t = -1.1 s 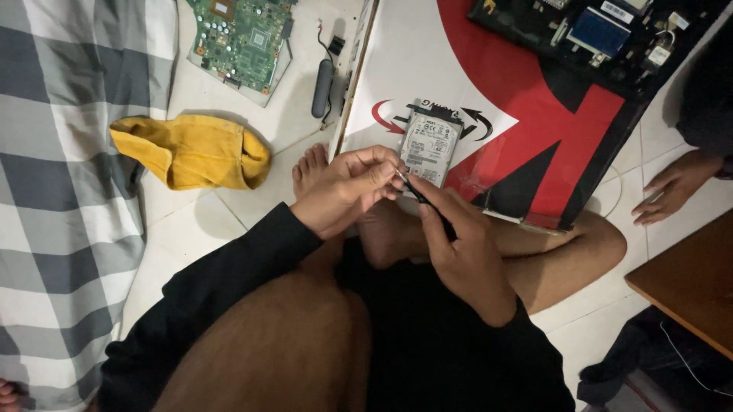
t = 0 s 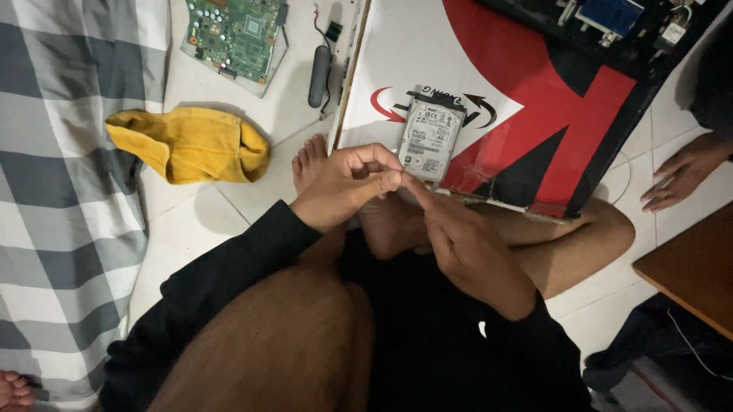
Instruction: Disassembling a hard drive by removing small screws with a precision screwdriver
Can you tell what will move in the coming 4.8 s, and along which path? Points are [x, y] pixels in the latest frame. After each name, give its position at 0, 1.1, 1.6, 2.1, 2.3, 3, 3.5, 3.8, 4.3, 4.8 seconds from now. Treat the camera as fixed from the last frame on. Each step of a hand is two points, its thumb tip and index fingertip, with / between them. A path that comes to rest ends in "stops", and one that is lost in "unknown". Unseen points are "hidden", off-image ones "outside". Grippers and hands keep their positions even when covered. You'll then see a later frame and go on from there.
black precision screwdriver: hidden [428, 213] [416, 198] [407, 196] [407, 194] [403, 191] [399, 189] [401, 190] [409, 192] [431, 200]
left hand: [404, 177]/[405, 173] [388, 170]/[383, 168] [380, 172]/[370, 168] [381, 185]/[380, 180] [370, 167]/[367, 171] [367, 178]/[364, 178] [367, 179]/[368, 177] stops
right hand: [425, 211]/[400, 169] [426, 202]/[405, 171] [427, 205]/[393, 173] [420, 199]/[388, 167] [419, 197]/[392, 172] [405, 195]/[385, 175] [401, 192]/[379, 176] [400, 188]/[382, 177] [404, 186]/[386, 178] [412, 184]/[387, 175]

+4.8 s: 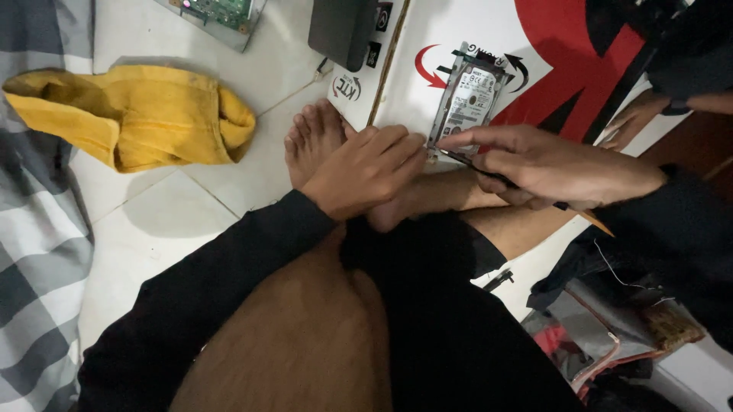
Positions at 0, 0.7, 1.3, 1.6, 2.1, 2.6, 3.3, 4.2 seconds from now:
black precision screwdriver: [494, 175] [495, 178] [494, 180] [492, 180] [493, 181] [493, 181] [495, 177] [483, 206]
left hand: [413, 155]/[419, 151] [413, 154]/[423, 151] [414, 165]/[432, 150] [417, 159]/[429, 149] [413, 160]/[431, 147] [416, 159]/[426, 149] [413, 160]/[430, 149] [443, 164]/[480, 160]
right hand: [475, 158]/[431, 148] [480, 162]/[435, 150] [476, 162]/[438, 149] [474, 164]/[436, 150] [476, 162]/[436, 148] [477, 161]/[432, 148] [476, 161]/[435, 151] [477, 190]/[438, 175]

